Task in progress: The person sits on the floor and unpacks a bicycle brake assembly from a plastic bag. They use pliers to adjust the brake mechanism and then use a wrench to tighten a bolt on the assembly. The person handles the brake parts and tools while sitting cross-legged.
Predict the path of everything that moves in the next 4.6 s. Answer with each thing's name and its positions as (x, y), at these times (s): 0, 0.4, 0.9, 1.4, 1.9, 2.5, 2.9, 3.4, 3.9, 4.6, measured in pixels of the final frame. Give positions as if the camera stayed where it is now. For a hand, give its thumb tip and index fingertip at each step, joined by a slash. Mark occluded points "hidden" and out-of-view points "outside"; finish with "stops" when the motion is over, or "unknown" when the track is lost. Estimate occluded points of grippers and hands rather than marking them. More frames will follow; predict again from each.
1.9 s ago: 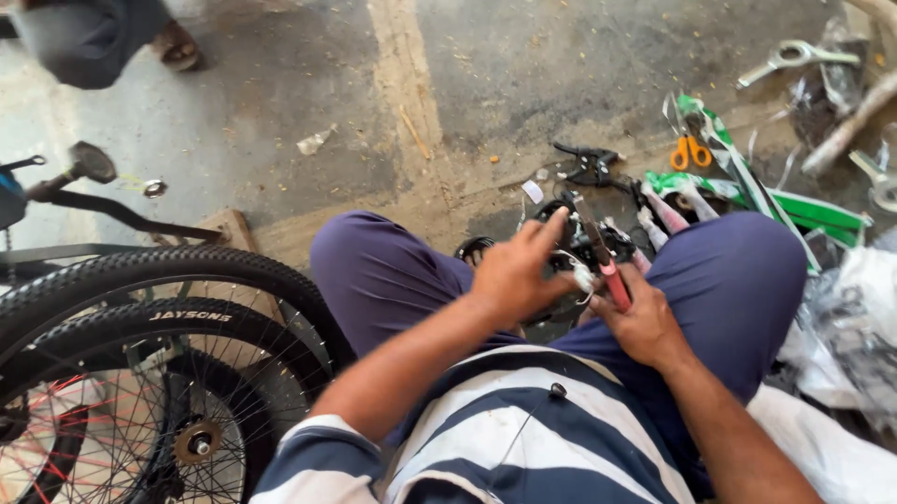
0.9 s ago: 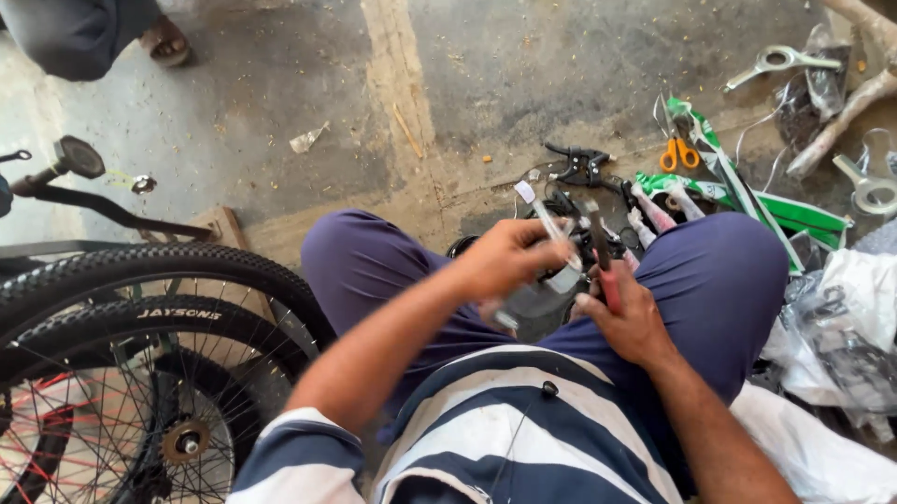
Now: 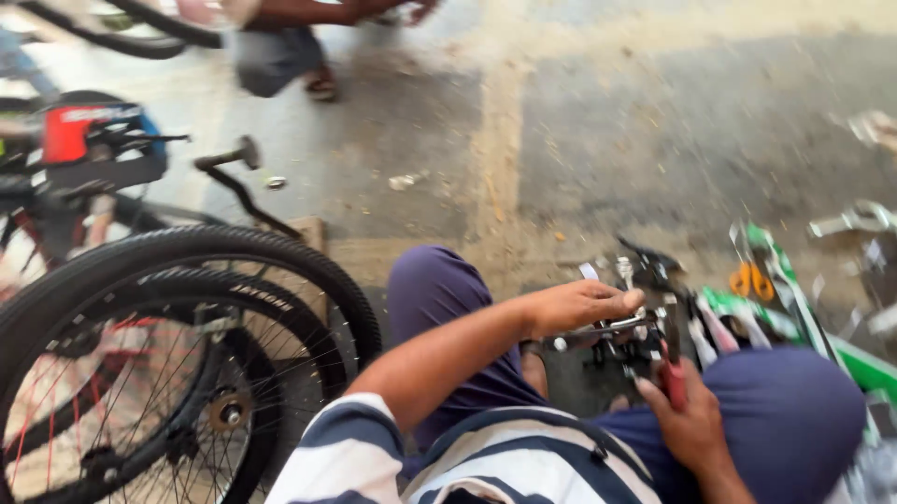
black and silver bicycle brake caliper: (617, 322) (635, 344) (607, 324) (604, 341) (630, 342) (633, 347) (626, 342) (611, 336) (621, 328) (625, 303)
red-handled pliers: (674, 364) (677, 354) (661, 370) (653, 367) (657, 359) (661, 362) (655, 361) (658, 369) (664, 366) (651, 294)
left hand: (643, 307)/(646, 309) (649, 346)/(646, 292) (627, 323)/(630, 322) (624, 340)/(626, 322) (633, 353)/(628, 302) (642, 341)/(637, 310) (636, 351)/(636, 296) (627, 339)/(631, 315) (632, 324)/(631, 314) (624, 327)/(625, 279)
right hand: (642, 385)/(657, 371) (650, 384)/(663, 370) (634, 390)/(648, 379) (633, 388)/(644, 380) (635, 390)/(647, 379) (640, 391)/(651, 380) (632, 389)/(645, 378) (631, 390)/(648, 379) (639, 385)/(655, 370) (624, 296)/(635, 282)

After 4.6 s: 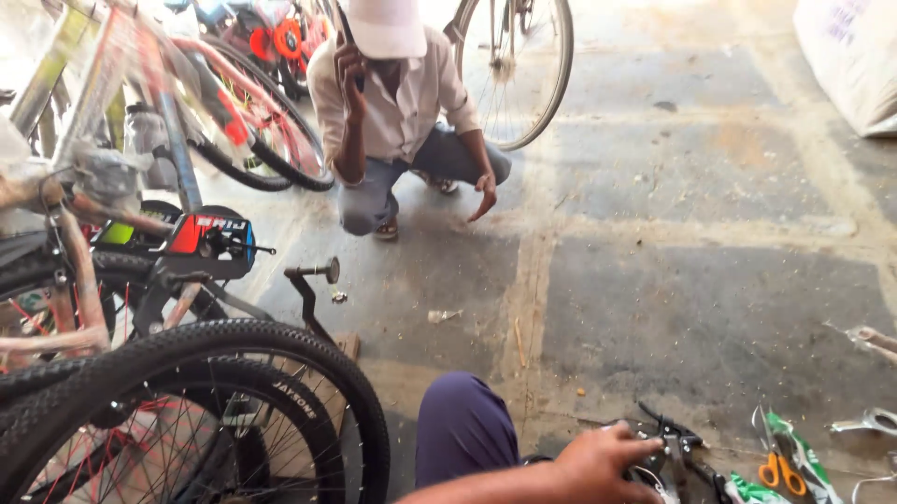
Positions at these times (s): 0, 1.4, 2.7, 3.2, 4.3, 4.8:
black and silver bicycle brake caliper: (653, 476) (621, 503) (591, 461) (642, 473) (591, 484) (600, 469)
red-handled pliers: (680, 473) outside (644, 488) hidden outside outside
left hand: (655, 499)/(653, 448) (661, 501)/(658, 496) (599, 442)/(617, 464) (595, 462)/(596, 456) (588, 447)/(599, 467) (610, 442)/(619, 455)
right hand: (651, 471)/(662, 458) outside (657, 499)/(652, 488) outside/(665, 489) outside outside

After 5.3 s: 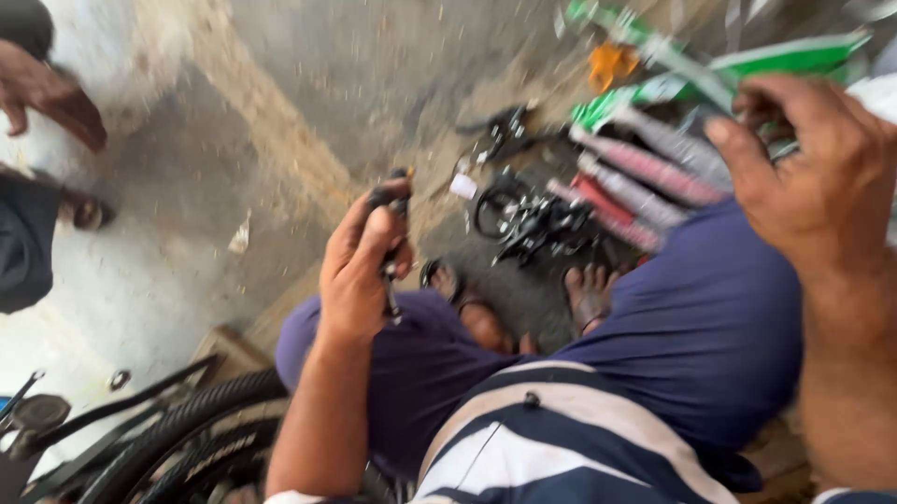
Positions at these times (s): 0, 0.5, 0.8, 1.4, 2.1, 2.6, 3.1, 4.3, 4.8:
black and silver bicycle brake caliper: (391, 231) (418, 282) (413, 327) (435, 294) (479, 214) (496, 247) (564, 280) (546, 295) (519, 316)
silver socket wrench: hidden hidden hidden hidden outside outside outside (630, 285) (614, 323)
left hand: (381, 211)/(403, 188) (424, 282)/(439, 254) (431, 320)/(437, 286) (443, 271)/(460, 254) (516, 208)/(500, 194) (546, 228)/(530, 208) (561, 307)/(562, 254) (541, 329)/(561, 296) (517, 378)/(543, 317)
right hand: (724, 133)/(752, 105) (730, 331)/(764, 303) (816, 430)/(863, 426) outside outside outside outside (571, 324)/(554, 309) (545, 347)/(544, 342)

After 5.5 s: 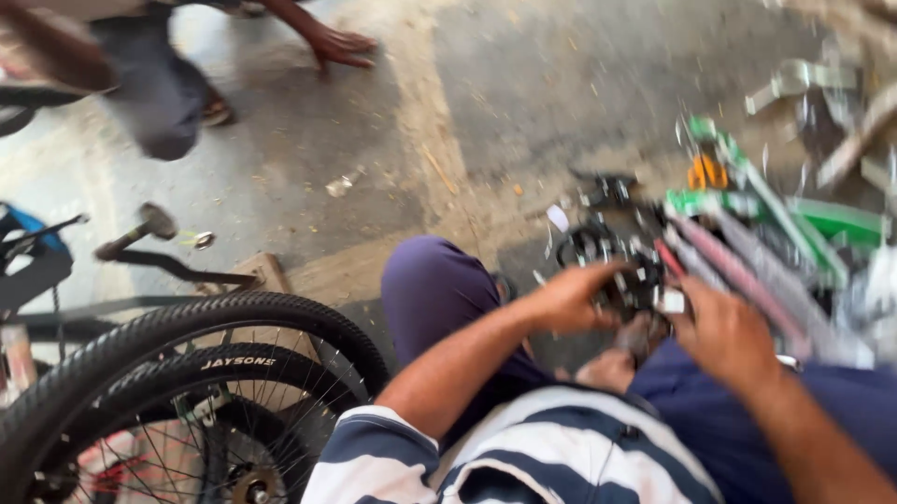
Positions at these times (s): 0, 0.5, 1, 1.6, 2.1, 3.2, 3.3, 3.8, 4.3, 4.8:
black and silver bicycle brake caliper: (628, 287) (621, 283) (621, 309) (632, 273) (604, 259) (593, 243) (592, 242) (590, 240) (588, 242) (581, 234)
silver socket wrench: (687, 308) (648, 327) (718, 299) (687, 289) (680, 273) (640, 273) (638, 277) (643, 267) (641, 262) (638, 257)
left hand: (613, 326)/(633, 266) (606, 319)/(631, 256) (615, 349)/(646, 294) (629, 272)/(641, 235) (600, 231)/(618, 228) (613, 246)/(614, 242) (616, 245)/(616, 238) (614, 245)/(615, 236) (615, 244)/(615, 232) (618, 228)/(615, 237)
right hand: (669, 309)/(669, 283) (630, 306)/(627, 308) (629, 313)/(638, 302) (658, 278)/(666, 258) (651, 271)/(656, 262) (612, 268)/(622, 268) (616, 266)/(619, 268) (616, 264)/(624, 268) (634, 267)/(636, 253) (620, 258)/(632, 257)

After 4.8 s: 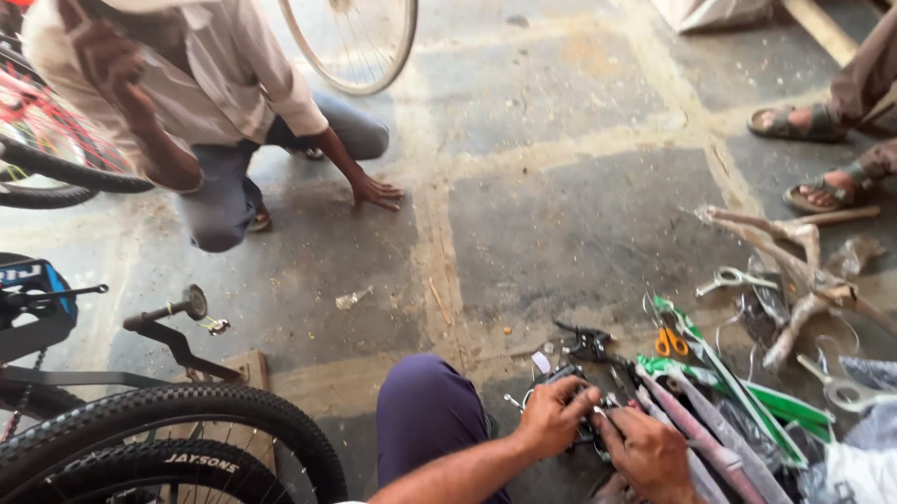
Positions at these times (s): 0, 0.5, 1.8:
silver socket wrench: (617, 423) (686, 398) (628, 424)

